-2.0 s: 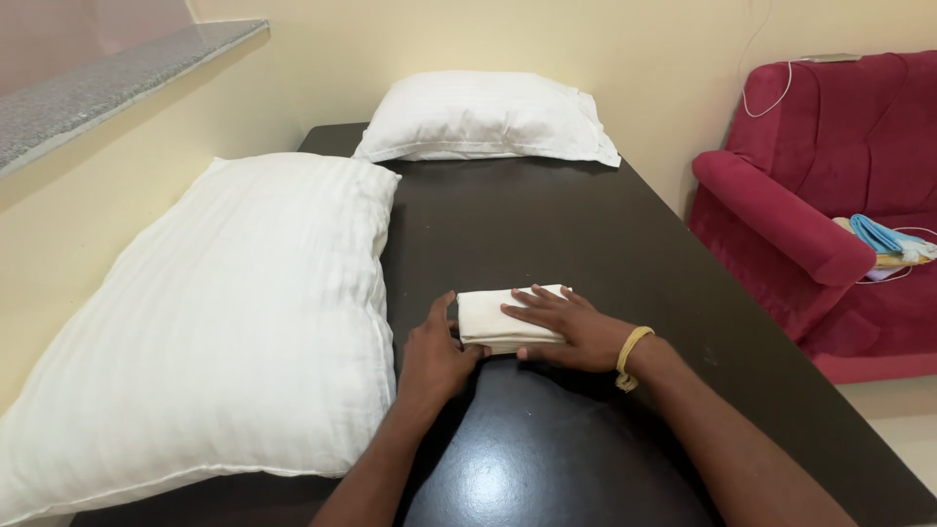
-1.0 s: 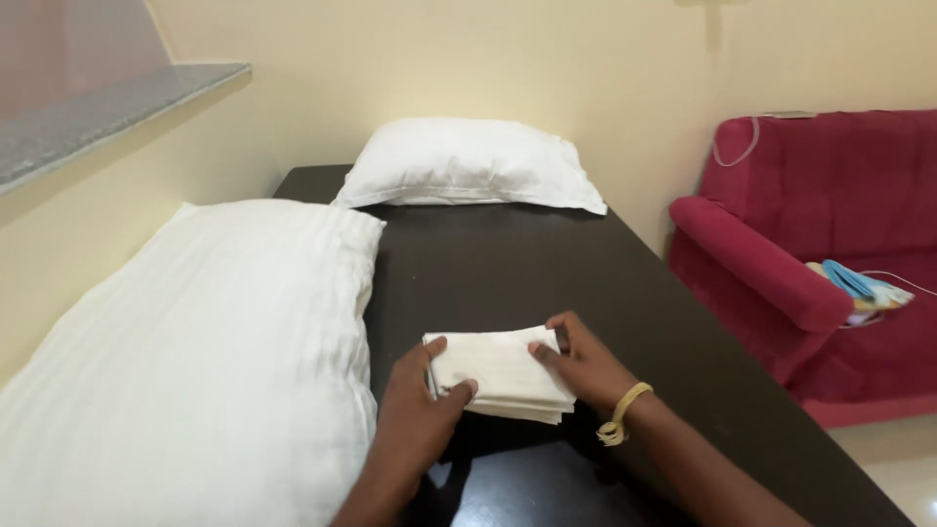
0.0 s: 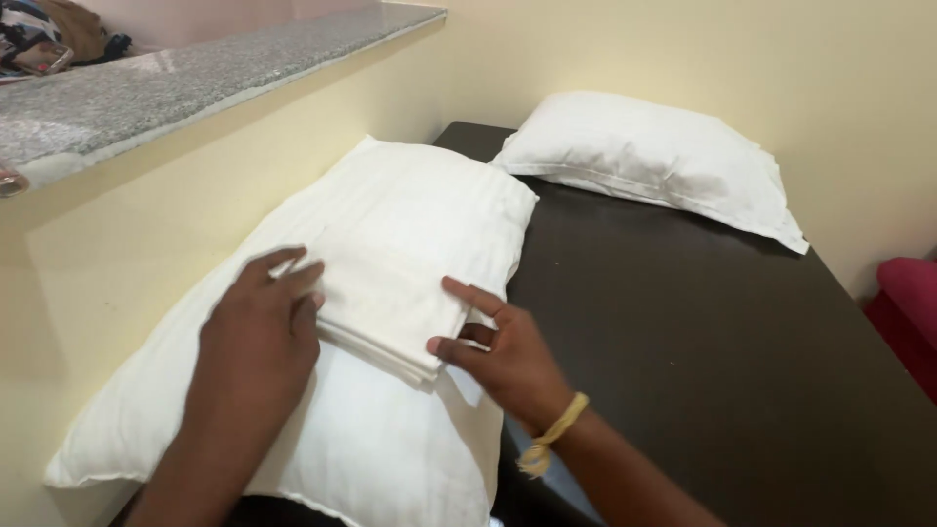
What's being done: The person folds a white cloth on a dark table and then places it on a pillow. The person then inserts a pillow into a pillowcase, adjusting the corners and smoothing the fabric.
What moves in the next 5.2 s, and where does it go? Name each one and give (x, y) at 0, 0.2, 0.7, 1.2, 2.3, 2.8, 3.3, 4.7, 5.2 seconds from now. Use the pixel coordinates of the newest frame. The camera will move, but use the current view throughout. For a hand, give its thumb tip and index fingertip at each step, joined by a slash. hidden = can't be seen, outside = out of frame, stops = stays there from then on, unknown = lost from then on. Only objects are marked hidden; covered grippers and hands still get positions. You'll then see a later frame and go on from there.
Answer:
folded white cloth: (385, 307) (392, 301) (363, 283) (382, 291) (332, 300) stops
white pillowcase: (651, 157) (651, 157) (651, 157) (651, 157) (651, 157) (651, 157) (651, 157) (665, 172) (695, 214)
left hand: (315, 302)/(323, 273) (327, 308)/(322, 262) (435, 315)/(403, 253) (374, 279)/(349, 233) (618, 261)/(578, 240) (640, 255)/(587, 218) (639, 254)/(587, 222) (632, 241)/(598, 208) (651, 286)/(623, 250)
right hand: (429, 349)/(440, 288) (437, 332)/(446, 286) (428, 352)/(430, 284) (400, 357)/(433, 279) (615, 296)/(623, 262) (665, 278)/(672, 254) (742, 223)/(785, 177) (710, 292)/(717, 286) (655, 352)/(668, 328)

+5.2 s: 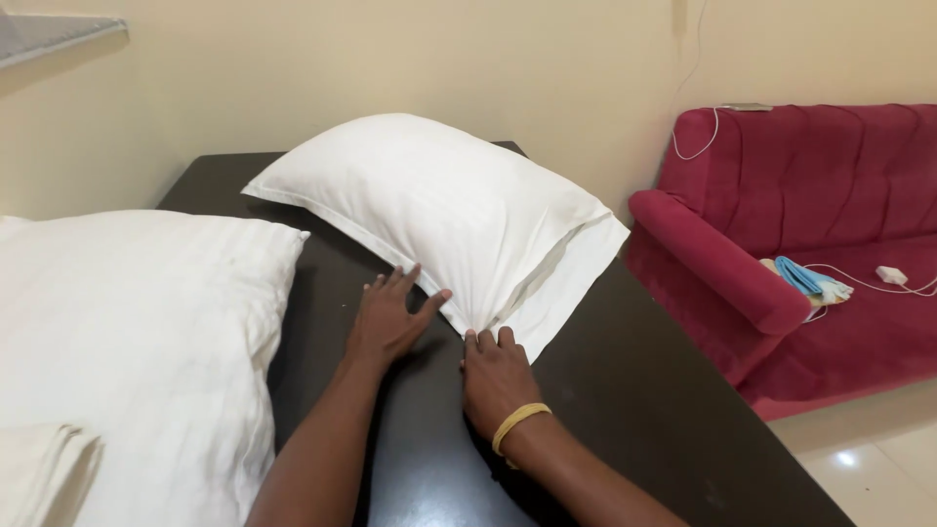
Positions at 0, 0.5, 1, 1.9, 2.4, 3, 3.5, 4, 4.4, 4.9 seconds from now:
white pillowcase: (442, 217) (446, 266) (443, 340) (411, 406) (409, 376) (411, 385) (407, 337) (403, 341) (401, 351) (409, 315)
white striped pillow: hidden hidden hidden hidden (506, 406) (469, 432) (495, 397) (498, 403) (513, 412) (495, 393)
left hand: (444, 295)/(412, 262) (449, 342)/(404, 314) (414, 480)/(331, 375) (440, 471)/(470, 456) (430, 461)/(432, 424) (458, 477)/(458, 424) (404, 467)/(399, 376) (365, 440)/(366, 400) (393, 454)/(377, 404) (417, 452)/(391, 378)
right hand: (466, 365)/(472, 333) (396, 454)/(406, 426) outside (519, 429)/(505, 398) (564, 404)/(570, 346) (489, 439)/(476, 407) (556, 424)/(566, 334) (585, 427)/(587, 350) (614, 420)/(596, 352) (556, 420)/(577, 334)

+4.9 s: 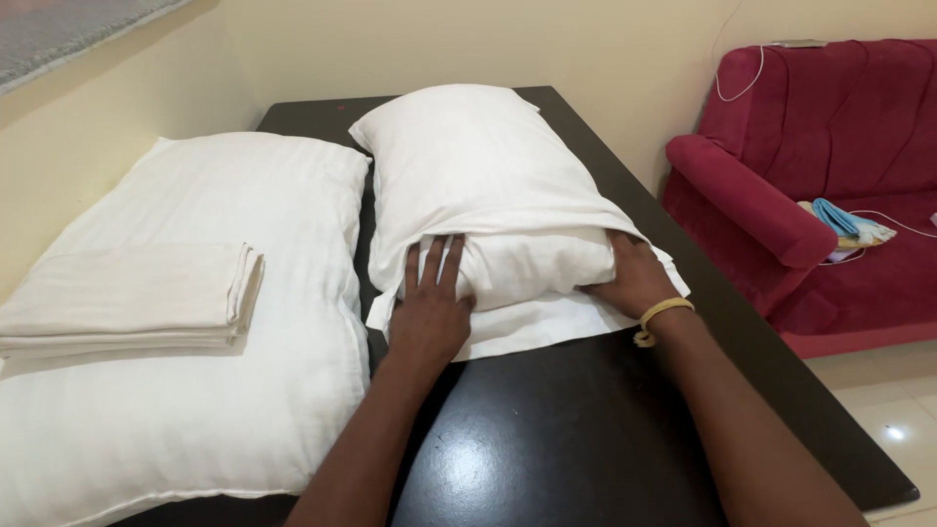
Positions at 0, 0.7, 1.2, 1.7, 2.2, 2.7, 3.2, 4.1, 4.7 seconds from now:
white striped pillow: (534, 263) (529, 267) (509, 273) (480, 276) (480, 262) (492, 273) (535, 266) (542, 276) (541, 277)
left hand: (475, 297)/(459, 238) (483, 338)/(430, 239) (474, 324)/(421, 249) (453, 312)/(421, 243) (474, 297)/(406, 237) (457, 304)/(461, 248) (445, 273)/(438, 257) (482, 264)/(461, 248) (492, 295)/(427, 238)
right hand: (582, 293)/(604, 227) (615, 288)/(642, 228) (550, 303)/(590, 231) (515, 295)/(512, 249) (551, 262)/(544, 247) (538, 278)/(540, 270) (592, 313)/(595, 230) (627, 233)/(622, 229) (606, 245)/(625, 229)

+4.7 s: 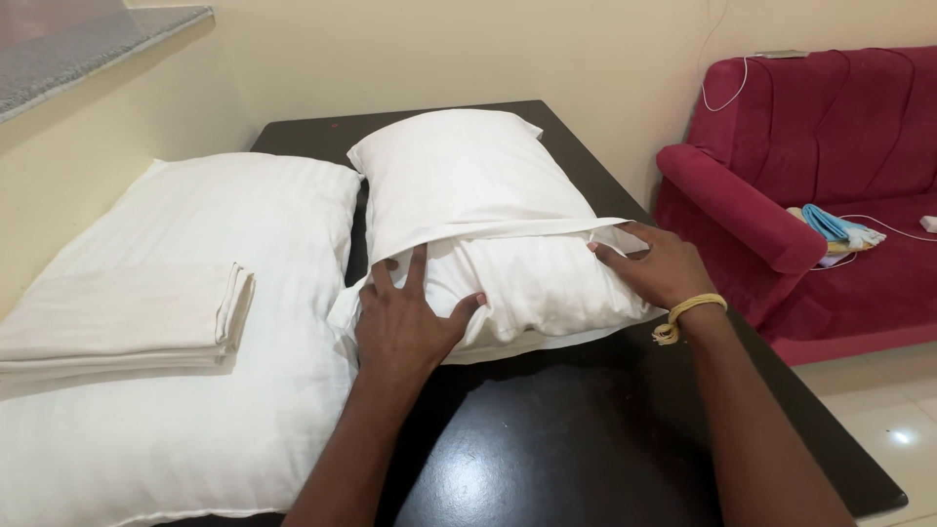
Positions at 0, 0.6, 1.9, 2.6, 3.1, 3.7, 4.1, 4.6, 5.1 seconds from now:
white striped pillow: (530, 281) (520, 279) (507, 285) (509, 284) (510, 287) (510, 286) (509, 286) (508, 296) (514, 295)
left hand: (482, 300)/(416, 245) (478, 311)/(399, 239) (443, 273)/(385, 244) (447, 278)/(381, 249) (451, 283)/(383, 251) (420, 260)/(392, 259) (425, 263)/(391, 260) (401, 247)/(389, 257) (407, 250)/(382, 252)
right hand: (594, 248)/(613, 232) (591, 276)/(589, 222) (576, 260)/(604, 219) (585, 267)/(598, 228) (589, 259)/(594, 231) (606, 242)/(603, 229) (603, 251)/(604, 223) (588, 244)/(584, 250) (600, 251)/(594, 228)

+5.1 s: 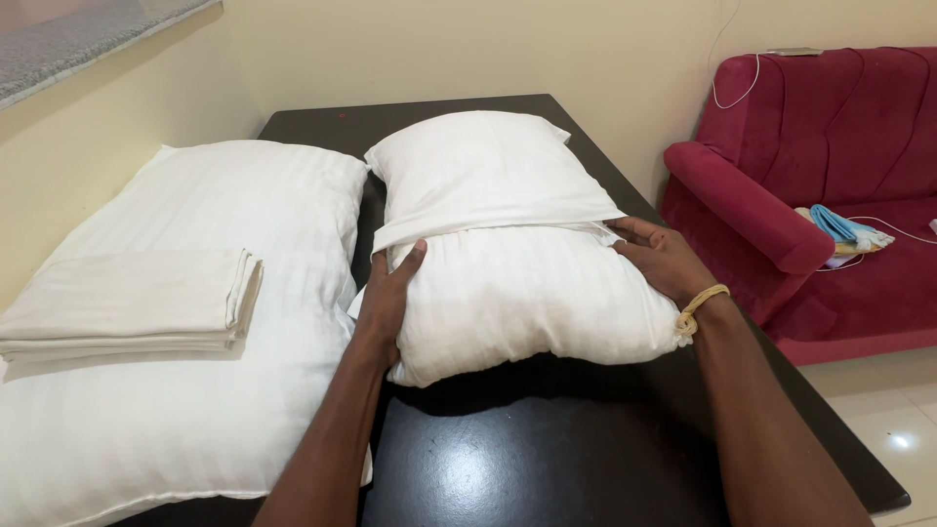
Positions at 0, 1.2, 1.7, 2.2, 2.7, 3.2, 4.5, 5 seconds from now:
left hand: (421, 243)/(394, 245) (442, 244)/(396, 241) (457, 254)/(402, 241) (435, 237)/(409, 244) (445, 246)/(403, 252) (440, 245)/(399, 260) (425, 262)/(403, 244) (436, 263)/(404, 239)
right hand: (611, 248)/(605, 225) (594, 231)/(602, 231) (590, 247)/(615, 209) (589, 255)/(626, 204) (585, 243)/(622, 209) (597, 246)/(617, 215) (604, 257)/(603, 222) (620, 252)/(624, 217)

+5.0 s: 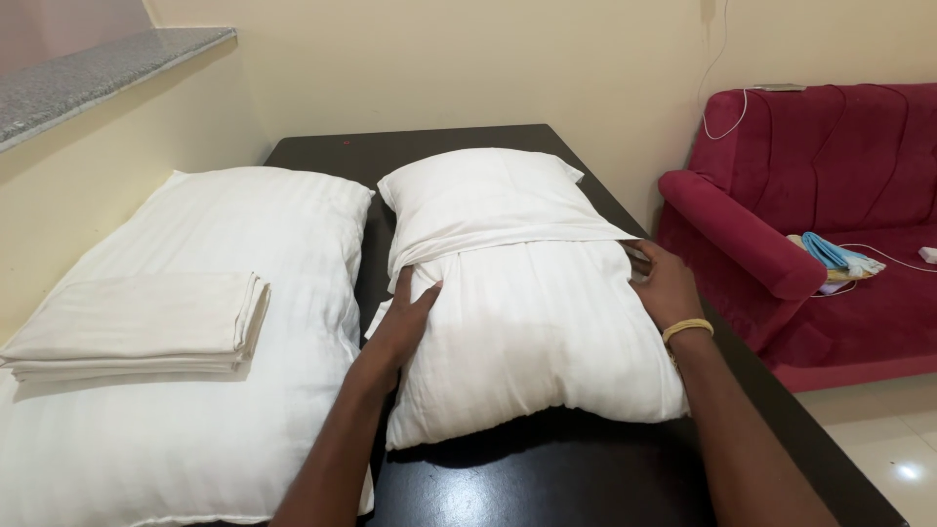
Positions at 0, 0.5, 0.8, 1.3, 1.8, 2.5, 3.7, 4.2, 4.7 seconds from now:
white pillowcase: (492, 199) (486, 196) (483, 200) (481, 208) (483, 205) (485, 216) (501, 236) (514, 230) (512, 236)
white striped pillow: (527, 325) (530, 319) (536, 324) (536, 341) (536, 344) (602, 357) (629, 340) (619, 342) (597, 352)
left hand: (440, 287)/(409, 262) (438, 281)/(400, 269) (452, 284)/(410, 266) (463, 310)/(416, 290) (442, 298)/(422, 262) (493, 323)/(494, 275) (389, 229)/(381, 216) (393, 212)/(392, 199) (384, 205)/(385, 199)
right hand: (620, 277)/(623, 243) (607, 267)/(601, 240) (629, 244)/(609, 235) (621, 246)/(632, 248) (621, 265)/(623, 241) (551, 294)/(605, 234) (508, 371)/(497, 333) (492, 383)/(500, 353) (480, 415)/(491, 381)

